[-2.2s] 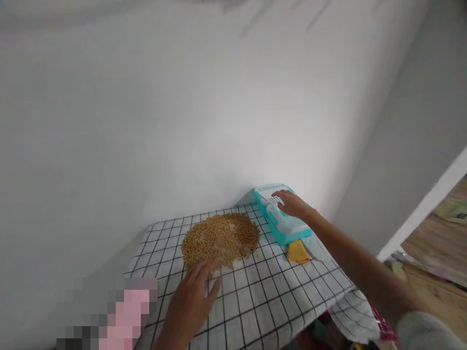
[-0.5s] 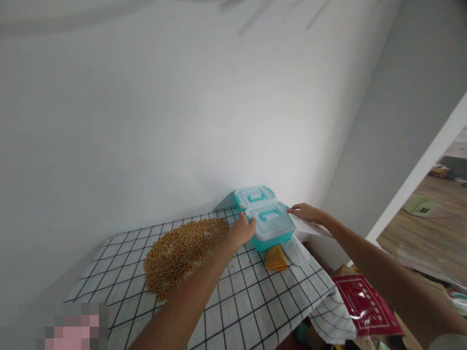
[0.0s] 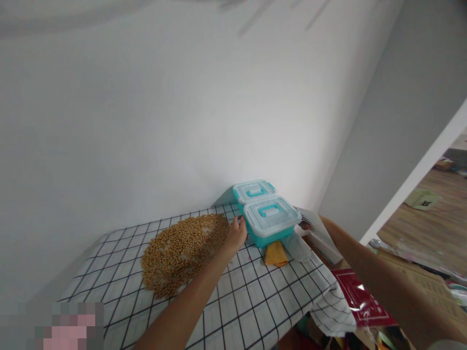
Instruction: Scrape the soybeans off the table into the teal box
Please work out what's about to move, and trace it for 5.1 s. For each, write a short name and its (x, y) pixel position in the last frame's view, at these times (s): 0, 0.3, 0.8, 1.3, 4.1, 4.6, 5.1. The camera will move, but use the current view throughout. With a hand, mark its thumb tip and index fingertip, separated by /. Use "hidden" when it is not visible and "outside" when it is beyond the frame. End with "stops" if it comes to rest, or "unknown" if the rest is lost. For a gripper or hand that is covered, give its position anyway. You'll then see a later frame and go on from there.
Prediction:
large teal box: (271, 236) (271, 236) (271, 236) (271, 236) (276, 222) (192, 340) (187, 332)
large clear lid with teal handle: (271, 214) (272, 215) (270, 214) (271, 182) (107, 262) stops
white slotted scraper: (320, 234) (324, 218) (322, 238) (327, 207) (363, 265) outside (293, 281)
left hand: (247, 216)/(245, 215) (250, 222)/(252, 207) (265, 237)/(258, 218) (250, 199)/(254, 186) (177, 239)/(177, 224) (123, 349)/(126, 308) (99, 296)/(111, 259)
right hand: (291, 214)/(290, 215) (299, 197)/(298, 205) (292, 208)/(295, 216) (299, 177)/(296, 187) (303, 221)/(306, 233) (243, 329)/(234, 325) unknown

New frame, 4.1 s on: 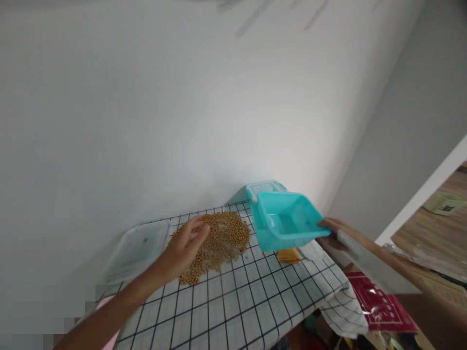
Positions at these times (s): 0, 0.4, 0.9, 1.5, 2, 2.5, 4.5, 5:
large teal box: (287, 221) (216, 321) (213, 316) stops
small teal box: (252, 199) (252, 199) (252, 199) (267, 190) (247, 203) (228, 214) outside outside
small clear lid with teal handle: (266, 188) (266, 188) (266, 188) (268, 183) (247, 195) (229, 202) (174, 212) (120, 251)
white slotted scraper: (376, 264) outside (307, 275) (298, 227) (286, 270) (291, 256) (249, 234) (149, 259)
left hand: (201, 232)/(198, 219) (162, 322)/(160, 289) (143, 276)/(148, 247) (224, 199)/(226, 202) (220, 210)/(223, 212) (200, 217)/(205, 217) outside outside
right hand: (315, 221)/(318, 232) (264, 313)/(254, 310) unknown

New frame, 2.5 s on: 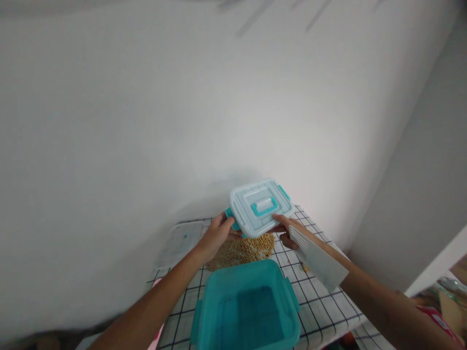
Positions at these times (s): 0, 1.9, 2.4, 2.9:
small teal box: (259, 216) (108, 204) (46, 241) (92, 229)
small clear lid with teal handle: (260, 206) (212, 213) (171, 240) hidden
white slotted scraper: (318, 259) (278, 234) (193, 250) hidden
left hand: (238, 216)/(241, 217) (105, 232)/(99, 226) (24, 282)/(19, 276) (78, 263)/(74, 260)
right hand: (275, 215)/(269, 228) (231, 212)/(240, 224) (183, 240)/(189, 234) unknown

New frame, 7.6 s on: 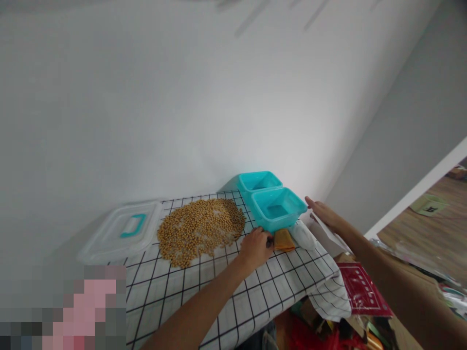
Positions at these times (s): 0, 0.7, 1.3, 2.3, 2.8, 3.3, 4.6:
white slotted scraper: (330, 235) (319, 301) (315, 288) (311, 300) (290, 272) hidden (183, 243)
left hand: (272, 243)/(273, 242) (249, 238)/(247, 243) (280, 247)/(275, 244) (234, 240)/(237, 241) (235, 244)/(235, 244) outside/(245, 285) (162, 257)/(162, 245)
right hand: (307, 199)/(306, 211) (281, 252)/(279, 237) (288, 238)/(285, 237) (281, 237)/(283, 243) (263, 241)/(269, 264) unknown

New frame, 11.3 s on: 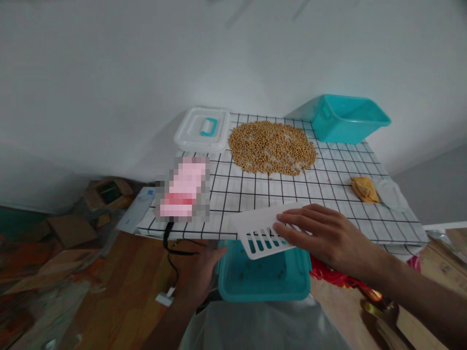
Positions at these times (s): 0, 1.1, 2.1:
large teal box: (264, 275) (264, 277) (249, 283)
white slotted scraper: (269, 229) (340, 291) (296, 296)
left hand: (228, 247)/(229, 244) (231, 258)/(234, 249) (222, 258)/(231, 261)
right hand: (293, 240)/(276, 229) (361, 279)/(344, 271) (318, 284)/(301, 279)

